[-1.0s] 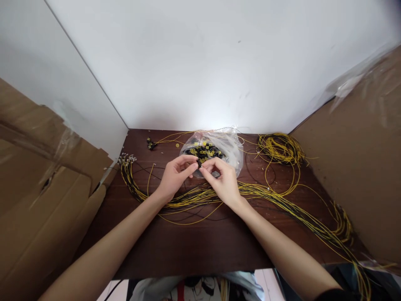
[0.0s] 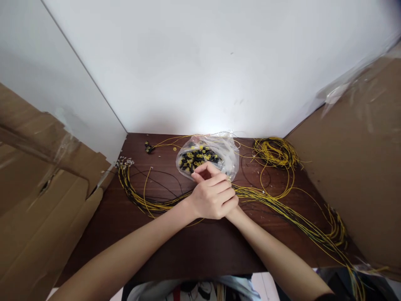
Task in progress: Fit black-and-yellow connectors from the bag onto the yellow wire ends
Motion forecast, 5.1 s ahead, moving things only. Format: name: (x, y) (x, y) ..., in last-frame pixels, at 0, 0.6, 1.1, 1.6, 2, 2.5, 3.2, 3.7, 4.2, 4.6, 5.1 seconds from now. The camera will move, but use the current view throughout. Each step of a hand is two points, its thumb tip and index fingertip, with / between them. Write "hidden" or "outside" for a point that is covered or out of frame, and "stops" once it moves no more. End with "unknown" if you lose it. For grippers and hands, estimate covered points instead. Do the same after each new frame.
black-and-yellow connector: hidden hidden hidden (183, 169) hidden hidden (199, 168) stops
left hand: (238, 200)/(233, 199) (169, 155)/(178, 177) (187, 158)/(194, 159) (181, 169)/(182, 171) (186, 158)/(188, 152) (184, 167)/(178, 144) (200, 173)/(200, 168) (198, 169)/(197, 166) (199, 171)/(199, 168) stops
right hand: (215, 181)/(217, 172) (211, 167)/(209, 168) (204, 171)/(203, 172) (204, 172)/(202, 173) (203, 173)/(201, 174) (203, 173)/(200, 174) (203, 174)/(201, 175) (205, 172)/(202, 166) (204, 172)/(199, 170) (204, 172)/(201, 171) (203, 173)/(200, 175)

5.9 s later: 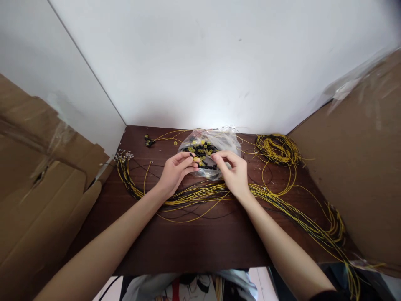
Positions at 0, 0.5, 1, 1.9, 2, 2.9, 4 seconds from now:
left hand: (196, 159)/(195, 157) (192, 157)/(192, 155) (192, 157)/(192, 155) (192, 157)/(193, 156) (192, 157)/(193, 155) (199, 166)/(195, 162) (202, 169)/(202, 166)
right hand: (216, 156)/(211, 160) (234, 153)/(228, 169) (219, 163)/(214, 160) (216, 156)/(212, 155) (216, 154)/(212, 154) (213, 158)/(210, 157) (208, 165)/(202, 167)

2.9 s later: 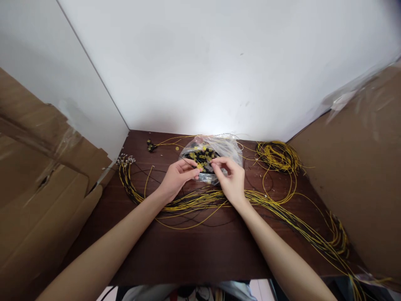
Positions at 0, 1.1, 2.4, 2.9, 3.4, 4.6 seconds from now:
black-and-yellow connector: (199, 168) (200, 168) (205, 173) (204, 172) (203, 171) (203, 168)
left hand: (201, 172)/(197, 167) (204, 175)/(204, 172) (209, 186)/(208, 178) (208, 188)/(207, 186) (208, 180)/(205, 168) (202, 171)/(202, 167)
right hand: (215, 164)/(212, 163) (210, 171)/(204, 173) (209, 170)/(206, 169) (198, 180)/(197, 181) (207, 171)/(205, 173) (205, 172)/(208, 166)

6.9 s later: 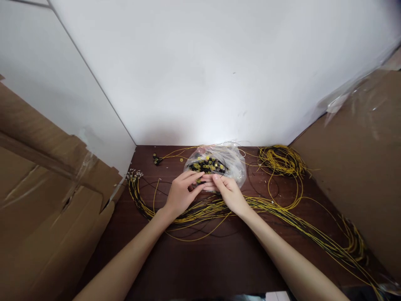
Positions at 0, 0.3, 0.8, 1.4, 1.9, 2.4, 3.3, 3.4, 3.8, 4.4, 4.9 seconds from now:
left hand: (204, 185)/(206, 174) (197, 180)/(201, 172) (198, 179)/(206, 172) (198, 176)/(197, 173) (199, 176)/(200, 174) (198, 177)/(199, 174) (199, 178)/(200, 175) (199, 178)/(200, 175) (200, 177)/(201, 175) (199, 178)/(202, 174) (205, 185)/(203, 174)
right hand: (213, 176)/(202, 179) (206, 169)/(199, 174) (202, 178)/(202, 175) stops

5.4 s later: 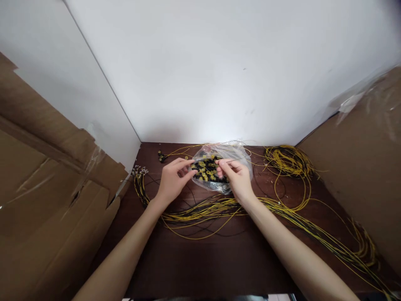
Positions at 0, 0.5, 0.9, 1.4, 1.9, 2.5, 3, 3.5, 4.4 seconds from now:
black-and-yellow connector: (193, 166) (164, 159) (162, 159) (161, 158) (165, 159) stops
loose yellow wire: (198, 238) (198, 238) (198, 238) (198, 238) (194, 233) (202, 257) (218, 238) (205, 193) (237, 170)
left hand: (197, 170)/(197, 162) (170, 161)/(168, 156) (166, 161)/(163, 157) (164, 161)/(160, 154) (165, 176)/(168, 175) (205, 181)/(200, 177) (210, 192)/(212, 196) (192, 163)/(201, 166) (179, 163)/(177, 168)
right hand: (220, 162)/(217, 164) (210, 149)/(209, 150) (198, 166)/(194, 167) (192, 198)/(195, 198) (197, 195)/(197, 200) (203, 185)/(201, 179) (235, 161)/(237, 157) (208, 201)/(200, 202) (346, 154)/(312, 166)

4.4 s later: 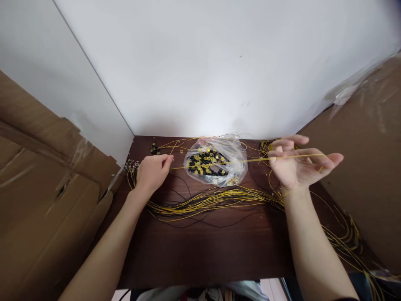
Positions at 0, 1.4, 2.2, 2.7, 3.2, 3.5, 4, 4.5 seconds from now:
loose yellow wire: (232, 162) (213, 138) (225, 163) (212, 140) stops
left hand: (172, 157)/(172, 162) (171, 147)/(175, 155) (183, 163)/(186, 166) (197, 179)/(192, 191) (178, 159)/(177, 170) (165, 163)/(164, 162) (170, 163)/(169, 165) (143, 162)/(152, 155)
right hand: (338, 144)/(305, 157) (247, 152)/(243, 147) (230, 158)/(225, 158) (234, 157)/(228, 157) (222, 168)/(213, 167) (211, 177)/(203, 177) (209, 180)/(202, 180) (207, 182)/(200, 182)

